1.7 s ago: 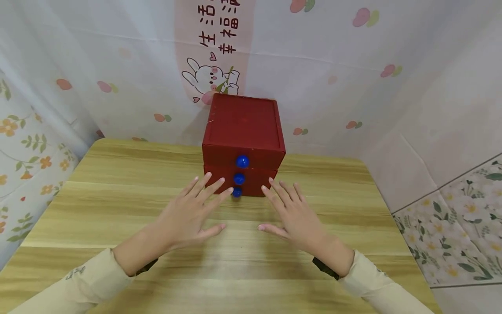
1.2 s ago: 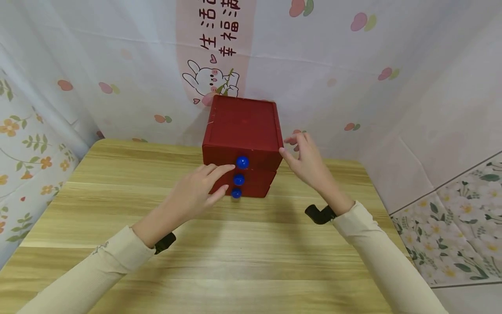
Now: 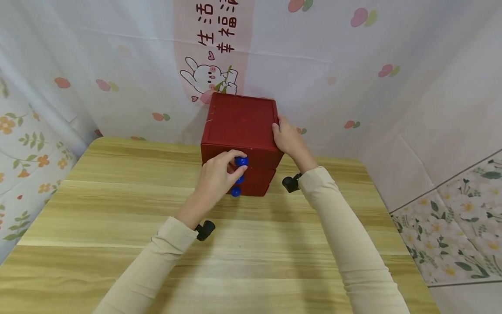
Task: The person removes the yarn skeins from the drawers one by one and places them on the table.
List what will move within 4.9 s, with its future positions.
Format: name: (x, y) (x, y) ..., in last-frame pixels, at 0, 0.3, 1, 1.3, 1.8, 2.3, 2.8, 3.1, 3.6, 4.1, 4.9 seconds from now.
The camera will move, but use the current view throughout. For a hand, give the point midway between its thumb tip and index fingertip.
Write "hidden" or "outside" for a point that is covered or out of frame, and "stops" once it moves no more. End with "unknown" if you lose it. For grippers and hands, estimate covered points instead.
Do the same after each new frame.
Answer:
red top drawer with blue knob: (242, 158) (242, 161) (242, 169) (241, 173) (241, 181) (242, 186) stops
left hand: (249, 163) (249, 167) (249, 181) (249, 187) (248, 199) (249, 211) (247, 221) (244, 221) (241, 189) (253, 191) (254, 196)

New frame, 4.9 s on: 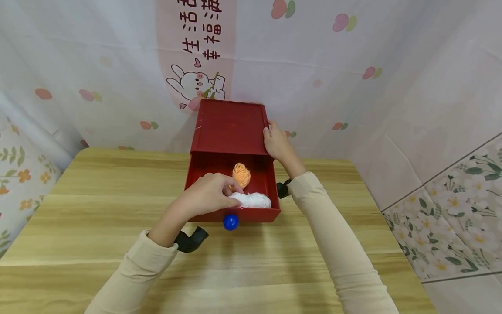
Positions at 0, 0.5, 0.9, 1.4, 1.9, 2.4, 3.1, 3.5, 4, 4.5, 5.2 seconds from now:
white yarn skein: (248, 201) (237, 181) (173, 175) (164, 201) (169, 210) (170, 209) (175, 200) stops
left hand: (244, 201) (229, 178) (167, 176) (158, 204) (164, 217) (163, 215) (158, 206) (167, 181) (208, 178) (229, 190) (229, 195)

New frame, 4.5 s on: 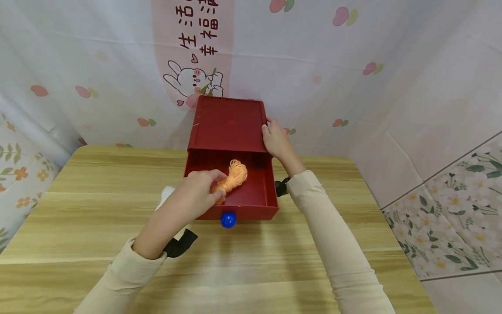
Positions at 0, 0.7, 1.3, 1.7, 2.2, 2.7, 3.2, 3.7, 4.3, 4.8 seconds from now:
orange yarn skein: (229, 182) (231, 186) (233, 181) (224, 170) (178, 161) (144, 182) (138, 201) (148, 205) stops
left hand: (227, 188) (227, 193) (226, 187) (217, 176) (171, 171) (139, 190) (134, 205) (146, 210) (148, 211) (149, 206)

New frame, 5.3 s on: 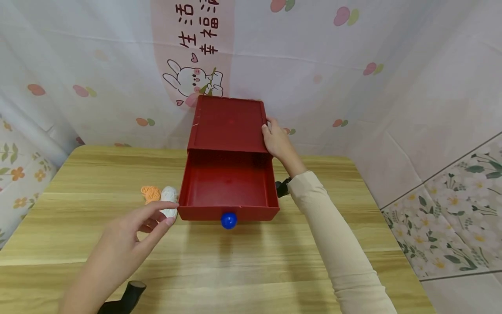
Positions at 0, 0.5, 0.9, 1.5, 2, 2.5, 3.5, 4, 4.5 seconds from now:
red top drawer with blue knob: (229, 192) (229, 192) (230, 192) (231, 185) (229, 179) (229, 173) (231, 164) stops
left hand: (179, 216) (222, 231) (234, 225) (235, 212) (234, 200) (233, 188) (229, 168) (230, 164) (223, 181)

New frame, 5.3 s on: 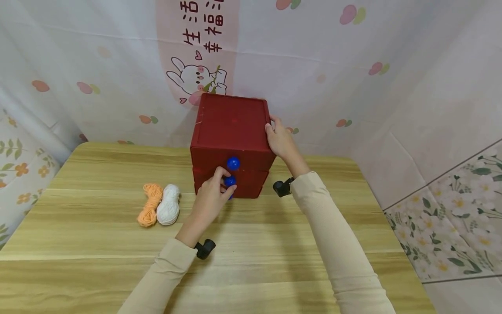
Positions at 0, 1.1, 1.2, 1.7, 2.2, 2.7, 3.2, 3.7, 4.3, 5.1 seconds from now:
red middle drawer with blue knob: (231, 180) (231, 183) (231, 185) (230, 192) (229, 199) (228, 204) (228, 207) stops
left hand: (235, 182) (235, 189) (235, 192) (235, 205) (234, 219) (233, 229) (233, 235) (234, 241) (231, 222) (250, 223)

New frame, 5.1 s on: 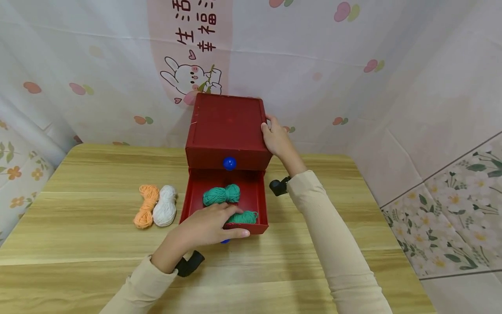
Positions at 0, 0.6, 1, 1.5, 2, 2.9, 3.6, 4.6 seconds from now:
green oblong yarn skein: (239, 217) (238, 218) (238, 216) (235, 214) (226, 210) (204, 202) (116, 193) (127, 207)
left hand: (247, 223) (247, 226) (245, 215) (243, 208) (237, 215) (198, 201) (104, 201) (122, 222)

